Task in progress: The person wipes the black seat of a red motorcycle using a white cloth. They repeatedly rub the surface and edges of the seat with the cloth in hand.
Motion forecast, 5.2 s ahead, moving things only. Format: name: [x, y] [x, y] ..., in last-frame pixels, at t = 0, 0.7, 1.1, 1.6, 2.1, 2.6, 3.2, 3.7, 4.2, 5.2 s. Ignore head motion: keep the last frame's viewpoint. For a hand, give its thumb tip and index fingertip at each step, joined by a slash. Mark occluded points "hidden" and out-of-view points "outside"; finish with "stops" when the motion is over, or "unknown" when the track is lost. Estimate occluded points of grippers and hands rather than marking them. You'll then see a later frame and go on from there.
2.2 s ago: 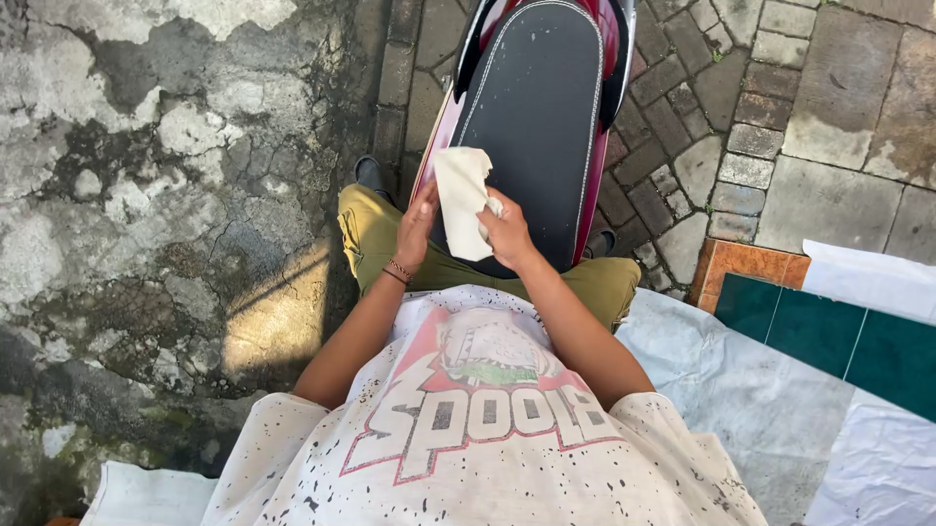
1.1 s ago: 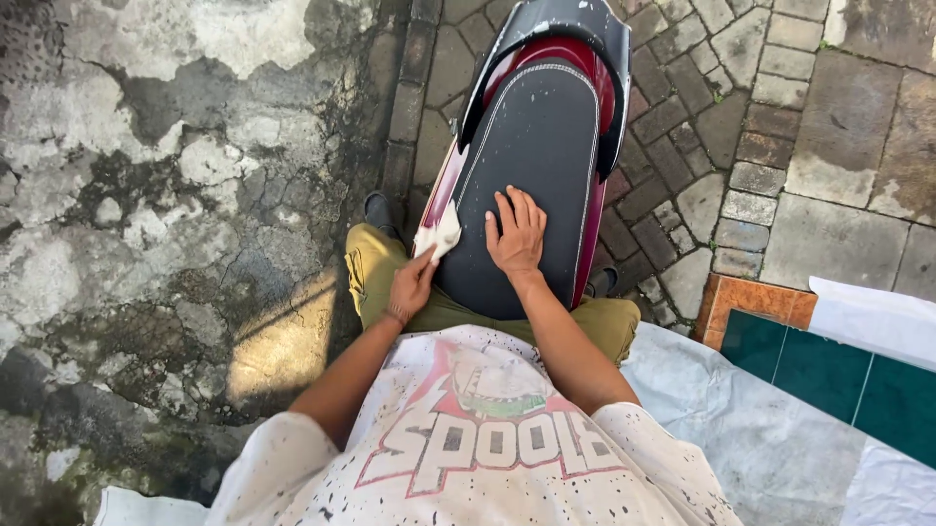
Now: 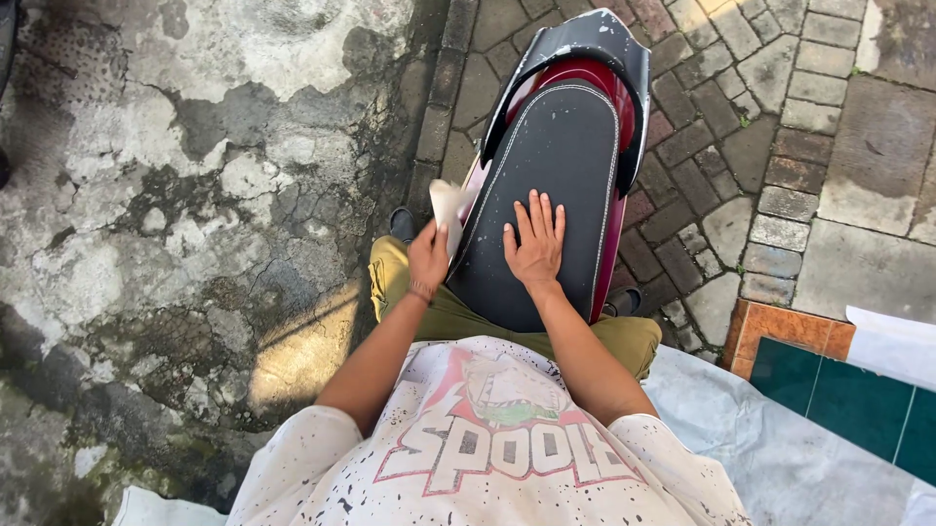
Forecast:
white cloth: [448, 207] [455, 234] [474, 238] [559, 273] [630, 240] [611, 107] [596, 294] [602, 148] [616, 138] [604, 206]
left hand: [443, 227]/[446, 216] [457, 255]/[464, 243] [462, 264]/[467, 255] [547, 248]/[552, 228] [576, 209]/[577, 180] [585, 184]/[584, 144] [576, 190]/[575, 150] [579, 200]/[592, 171] [569, 192]/[587, 168] [567, 208]/[577, 170]
right hand: [508, 221]/[517, 200] [514, 219]/[522, 197] [509, 231]/[513, 211] [621, 282]/[569, 255] [637, 239]/[634, 248] [608, 132]/[617, 129] [590, 299]/[591, 315] [600, 185]/[602, 176] [614, 174]/[614, 161] [599, 236]/[599, 227]

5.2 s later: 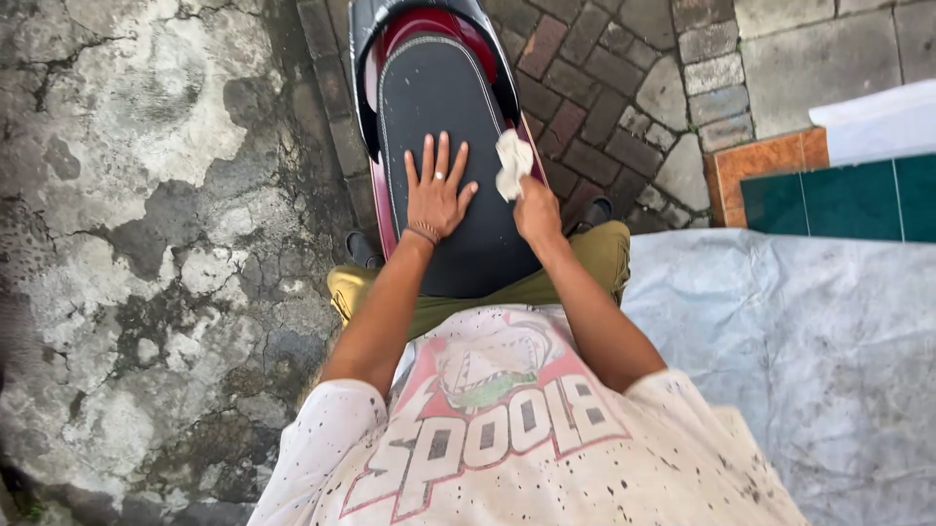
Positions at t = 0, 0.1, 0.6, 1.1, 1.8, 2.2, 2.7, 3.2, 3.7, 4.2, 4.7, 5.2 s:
white cloth: [512, 162] [537, 193] [527, 171] [552, 187] [487, 230] [464, 233] [468, 187] [402, 220] [434, 217] [409, 192] [455, 234] [485, 204]
left hand: [476, 183]/[467, 144] [476, 201]/[466, 163] [472, 216]/[450, 184] [470, 221]/[443, 191] [425, 224]/[440, 194] [455, 230]/[456, 227] [492, 220]/[485, 184] [409, 231]/[404, 216] [444, 242]/[434, 228] [431, 202]/[417, 194] [461, 266]/[456, 235] [470, 202]/[459, 178]
right hand: [521, 193]/[520, 184] [538, 223]/[536, 224] [544, 189]/[534, 159] [574, 209]/[556, 191] [516, 243]/[494, 231] [486, 218]/[494, 193] [502, 195]/[496, 171] [494, 197]/[494, 173] [492, 210]/[495, 187] [459, 205]/[455, 178] [482, 221]/[467, 201] [484, 195]/[490, 209]

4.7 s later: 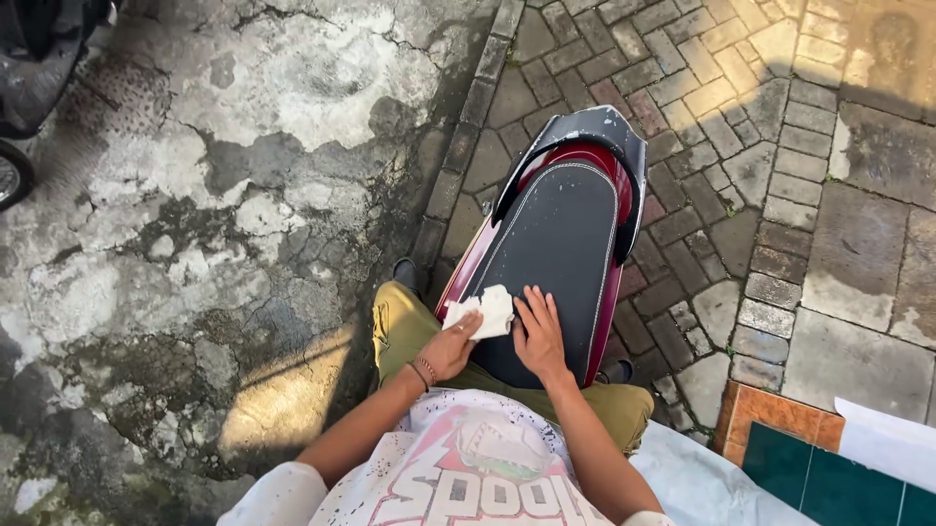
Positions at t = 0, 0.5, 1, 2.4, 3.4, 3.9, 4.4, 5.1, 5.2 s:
white cloth: [483, 313] [525, 304] [546, 242] [535, 315] [605, 307] [592, 258] [633, 272] [582, 313] [619, 303]
left hand: [472, 342]/[483, 314] [516, 296]/[516, 273] [498, 269]/[498, 240] [461, 251]/[473, 236] [571, 265]/[574, 231] [568, 264]/[572, 229] [566, 275]/[567, 237] stops
right hand: [514, 316]/[514, 294] [530, 298]/[526, 311] [548, 263]/[546, 230] [541, 339]/[536, 319] [606, 309]/[610, 310] [594, 285]/[593, 265] [620, 300]/[625, 282] [589, 333]/[588, 314] [618, 331]/[620, 303]

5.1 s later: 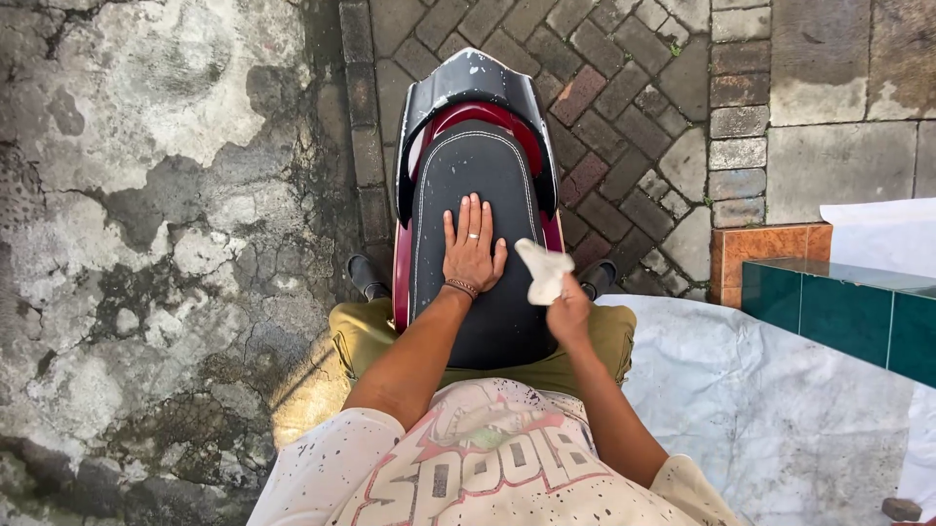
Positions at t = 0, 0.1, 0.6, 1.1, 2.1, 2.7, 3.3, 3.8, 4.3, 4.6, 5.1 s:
white cloth: [543, 269] [577, 247] [515, 169] [484, 149] [443, 177] [395, 221] [432, 161] [414, 259] [402, 209] [425, 261] [394, 248]
left hand: [503, 238]/[489, 201] [503, 239]/[489, 202] [507, 246]/[493, 203] [508, 248]/[500, 209] [501, 259]/[499, 226] [394, 232]/[405, 235] [435, 189]/[433, 163] [423, 281]/[428, 272] [415, 231]/[412, 227] [428, 295]/[422, 264] [407, 259]/[414, 260]
right hand: [555, 288]/[549, 268] [584, 276]/[578, 247] [526, 197]/[521, 151] [502, 166]/[480, 137] [437, 194]/[421, 190] [445, 222]/[457, 188] [461, 223]/[469, 194] [456, 225]/[467, 190] [431, 244]/[428, 214] [435, 244]/[440, 208] [432, 245]/[432, 209]

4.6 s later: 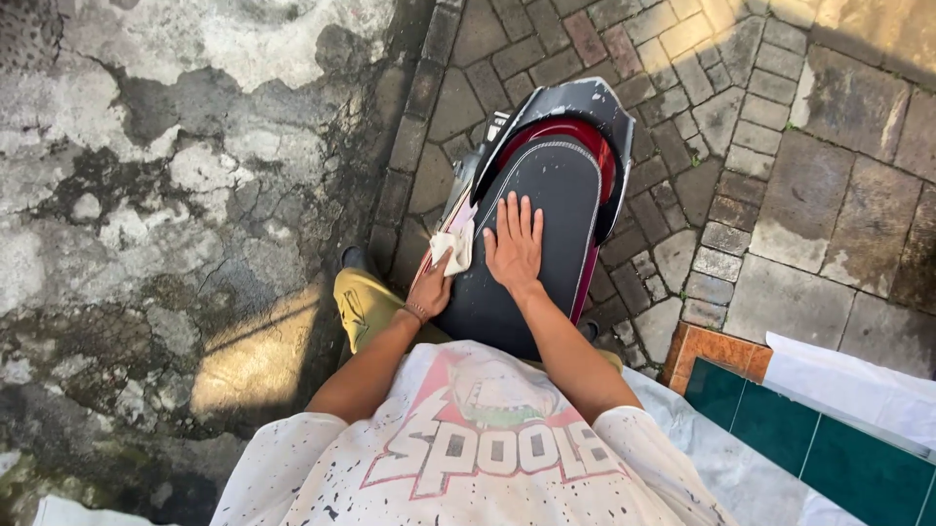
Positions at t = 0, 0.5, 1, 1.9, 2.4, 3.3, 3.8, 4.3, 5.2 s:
white cloth: [453, 247] [435, 223] [434, 309] [518, 250] [549, 327] [627, 253] [578, 249] [636, 214] [579, 132]
left hand: [446, 279]/[449, 249] [446, 236]/[445, 241] [420, 338]/[432, 308] [477, 267]/[482, 243] [517, 251]/[519, 221] [569, 215]/[556, 166] [558, 207]/[568, 168] [565, 209]/[576, 172] [556, 220]/[561, 183]
right hand: [485, 229]/[501, 199] [481, 229]/[493, 197] [482, 292]/[488, 262] [528, 271]/[526, 239] [553, 351]/[559, 336] [615, 259]/[605, 271] [582, 269]/[570, 254] [625, 225]/[643, 223] [566, 159]/[575, 129]

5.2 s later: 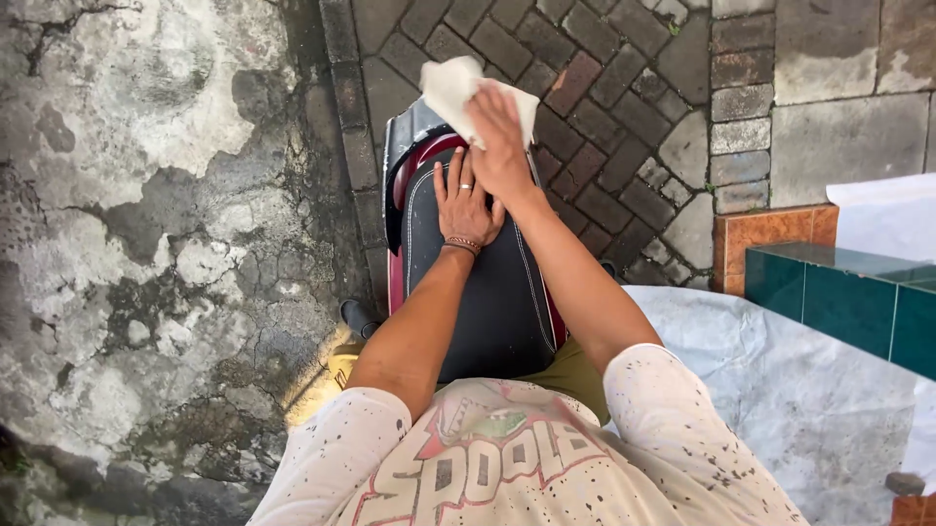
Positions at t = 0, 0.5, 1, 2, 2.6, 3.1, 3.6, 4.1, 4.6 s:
white cloth: [471, 98] [530, 160] [385, 49] [431, 135] [411, 172] [420, 161] [444, 93] [434, 175] [421, 245]
left hand: [500, 191]/[487, 153] [498, 169]/[489, 135] [419, 84]/[407, 68] [412, 167]/[424, 131] [420, 208]/[425, 200] [420, 202]/[416, 177] [457, 134]/[446, 96] [437, 208]/[442, 181] [434, 270]/[428, 260]
right hand: [473, 130]/[463, 98] [538, 157]/[540, 145] [513, 132]/[530, 96] [525, 94]/[523, 92] [495, 89]/[510, 64] [494, 84]/[507, 60] [501, 77]/[514, 52] [507, 79]/[521, 51] [512, 225]/[537, 183]

